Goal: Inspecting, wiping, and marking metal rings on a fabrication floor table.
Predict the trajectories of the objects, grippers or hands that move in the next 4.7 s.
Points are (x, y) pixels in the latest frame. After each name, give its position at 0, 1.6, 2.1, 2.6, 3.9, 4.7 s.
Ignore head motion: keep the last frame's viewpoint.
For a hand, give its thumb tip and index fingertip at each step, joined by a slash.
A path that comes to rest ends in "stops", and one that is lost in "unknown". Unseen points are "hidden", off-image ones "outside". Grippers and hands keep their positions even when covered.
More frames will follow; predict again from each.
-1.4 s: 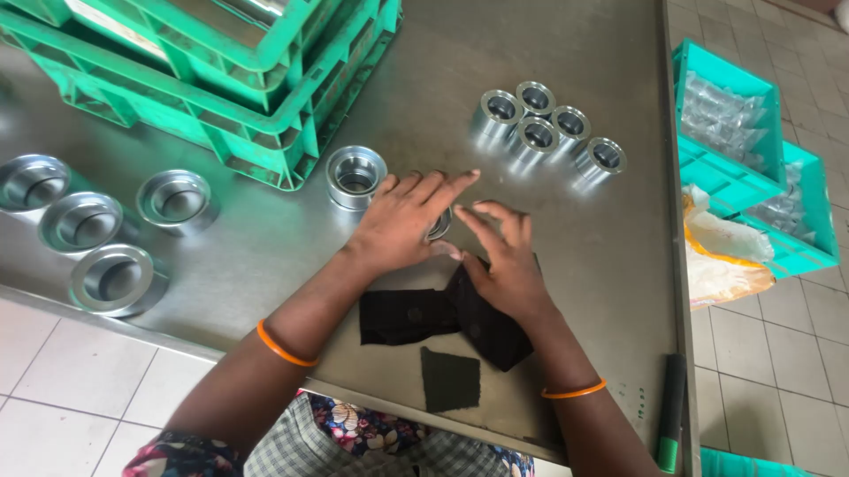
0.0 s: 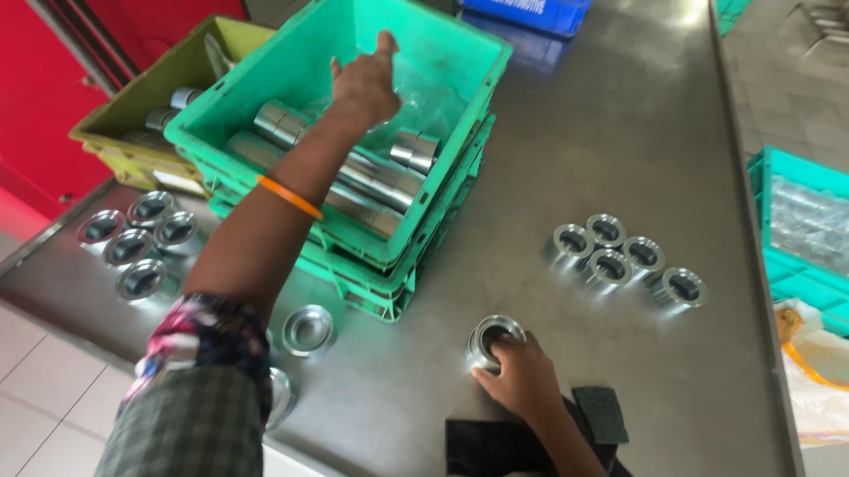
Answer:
shiny metal ring: (570, 245) (570, 245) (570, 245) (561, 265) (618, 355) (614, 353)
left hand: (394, 106)/(387, 44) (331, 56)/(320, 68) (525, 181)/(550, 156) (565, 281)/(566, 266) (622, 399)/(622, 374) (622, 399)/(616, 359)
right hand: (477, 372)/(487, 348) (419, 172)/(399, 123) (640, 387)/(647, 361) (623, 361)/(624, 339) (617, 359)/(610, 326) (602, 370)/(591, 359)

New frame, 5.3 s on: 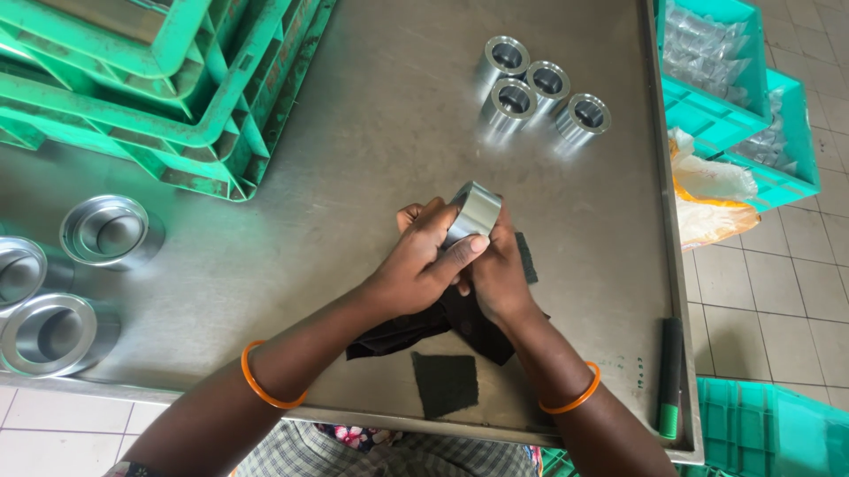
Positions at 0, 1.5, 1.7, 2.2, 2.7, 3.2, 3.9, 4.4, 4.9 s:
shiny metal ring: (472, 217) (485, 223) (488, 229) (484, 227) (428, 207) (421, 208) (389, 221) (349, 151) (349, 151)
shiny metal ring: (511, 105) (511, 105) (511, 105) (511, 105) (511, 105) (511, 105) (511, 105) (483, 206) (504, 251)
left hand: (479, 245)/(478, 233) (484, 270)/(486, 244) (486, 274)/(484, 248) (482, 271)/(485, 244) (398, 175)/(432, 190) (377, 162)/(438, 169) (409, 258)/(425, 165) (429, 227)/(430, 181) (495, 293)/(495, 273)
right hand: (459, 228)/(461, 209) (473, 233)/(467, 202) (499, 223)/(488, 182) (483, 238)/(474, 196) (449, 230)/(446, 192) (450, 257)/(445, 222) (473, 191)/(488, 153) (500, 211)/(503, 188) (490, 256)/(485, 224)

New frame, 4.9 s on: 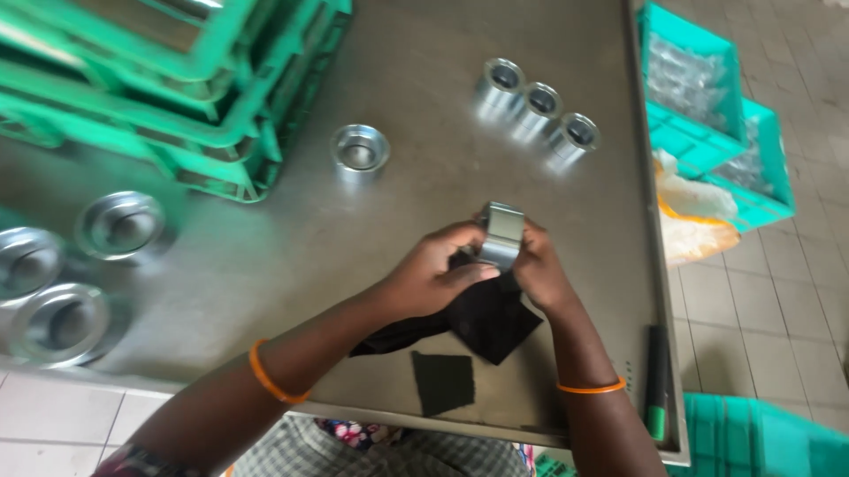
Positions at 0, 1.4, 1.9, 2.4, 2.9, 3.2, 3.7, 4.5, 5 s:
shiny metal ring: (501, 235) (493, 227) (485, 227) (480, 223) (478, 219) (444, 203) (437, 215) (399, 214) (354, 197)
shiny metal ring: (576, 135) (576, 135) (576, 135) (576, 135) (576, 135) (576, 135) (576, 135) (576, 135) (544, 187)
left hand: (493, 274)/(494, 256) (486, 269)/(490, 243) (481, 269)/(484, 243) (480, 264)/(482, 230) (478, 252)/(485, 229) (411, 175)/(445, 190) (411, 176)/(450, 174) (426, 223)/(409, 170) (408, 222)/(421, 201)
right hand: (487, 245)/(483, 215) (482, 238)/(480, 200) (487, 232)/(482, 200) (475, 233)/(458, 255) (479, 228)/(473, 209) (471, 229)/(463, 199) (442, 256)/(436, 231) (500, 206)/(499, 195) (547, 191)/(553, 185)

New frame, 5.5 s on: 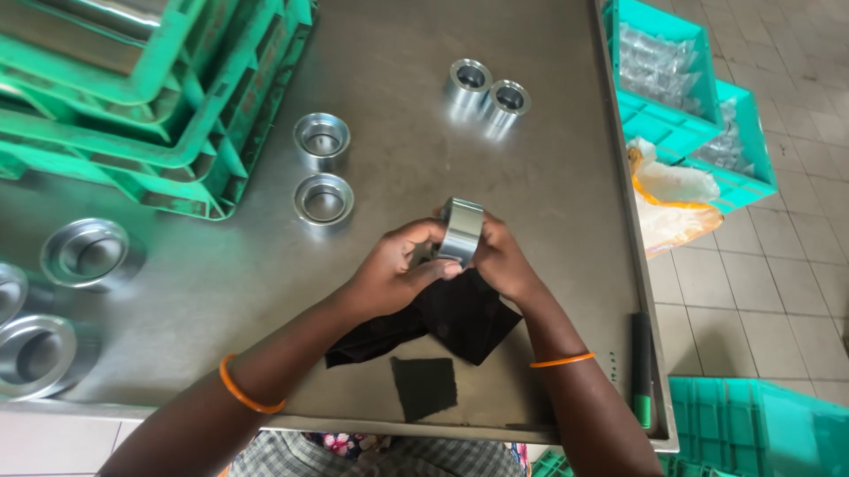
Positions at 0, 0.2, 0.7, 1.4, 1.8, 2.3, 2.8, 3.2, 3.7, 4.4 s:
shiny metal ring: (460, 232) (462, 223) (449, 214) (422, 229) (423, 224) (433, 260) (452, 275) (459, 274) (460, 283) (455, 242)
dark green scouring pad: (479, 262) (479, 262) (479, 262) (479, 262) (467, 247) (453, 229) (461, 243) (457, 247) (462, 247) hidden
left hand: (457, 265)/(457, 252) (455, 264)/(459, 246) (445, 254)/(460, 238) (431, 239)/(438, 252) (448, 285)/(447, 252) (459, 300)/(458, 268) (468, 315)/(460, 287) (465, 310)/(462, 287) (453, 310)/(457, 291) (457, 283)/(464, 258)
right hand: (462, 235)/(449, 204) (467, 228)/(451, 198) (436, 240)/(430, 205) (428, 242)/(427, 208) (428, 248)/(423, 214) (441, 242)/(442, 218) (467, 208)/(423, 220) (441, 227)/(405, 224) (457, 224)/(411, 211) (464, 207)/(462, 191)

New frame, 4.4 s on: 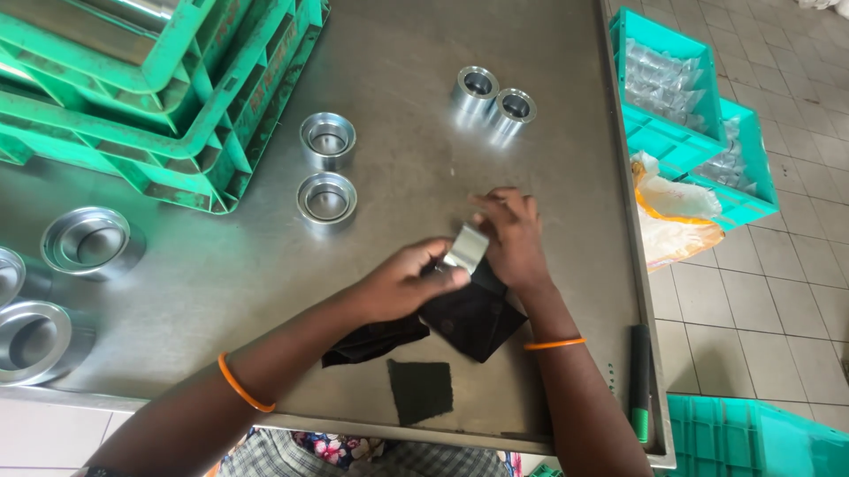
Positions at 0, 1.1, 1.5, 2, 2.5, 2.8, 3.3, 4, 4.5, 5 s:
shiny metal ring: (464, 250) (458, 235) (460, 241) (441, 231) (416, 224) (401, 224) (395, 247) (383, 217) (380, 202) (380, 202)
shiny metal ring: (512, 110) (512, 110) (512, 110) (512, 110) (512, 110) (512, 110) (512, 110) (512, 162) (454, 271) (462, 247)
left hand: (462, 293)/(469, 269) (451, 280)/(457, 255) (454, 284)/(458, 256) (436, 254)/(447, 238) (386, 193)/(416, 212) (351, 186)/(419, 193) (402, 222)/(413, 190) (398, 261)/(417, 237) (461, 297)/(466, 273) (460, 290)/(464, 268)
right hand: (470, 218)/(468, 202) (455, 240)/(448, 212) (451, 244)/(446, 213) (455, 237)/(450, 199) (441, 240)/(438, 202) (413, 277)/(407, 247) (417, 312)/(397, 285) (500, 180)/(515, 157) (462, 256)/(452, 224) (456, 256)/(449, 225)

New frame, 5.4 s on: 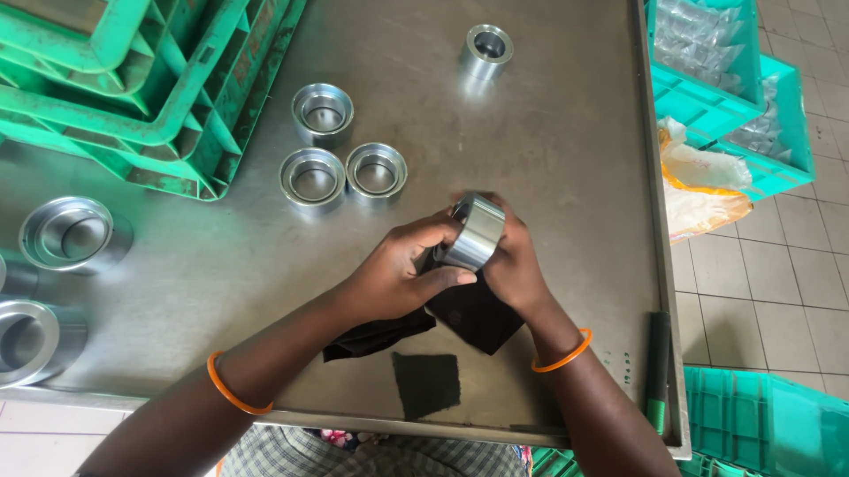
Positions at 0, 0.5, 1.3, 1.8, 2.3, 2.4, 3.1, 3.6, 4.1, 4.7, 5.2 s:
shiny metal ring: (474, 233) (467, 235) (459, 258) (467, 293) (474, 287) (478, 282) (472, 290) (467, 295) (479, 289) (477, 295) (484, 298)
dark green scouring pad: hidden hidden (499, 251) (518, 248) (464, 259) (481, 243) hidden hidden hidden (480, 246) (485, 247)
left hand: (469, 282)/(469, 249) (466, 284)/(470, 246) (474, 296)/(469, 261) (487, 326)/(479, 290) (503, 323)/(482, 294) (503, 321)/(487, 290) (483, 315)/(489, 291) stops
right hand: (466, 237)/(458, 205) (469, 235)/(465, 193) (508, 216)/(490, 197) (509, 199)/(487, 202) (448, 234)/(420, 224) (480, 203)/(438, 214) (407, 291)/(397, 250) (431, 252)/(406, 223) (442, 231)/(415, 214) (486, 213)/(435, 211) (477, 215)/(436, 206)

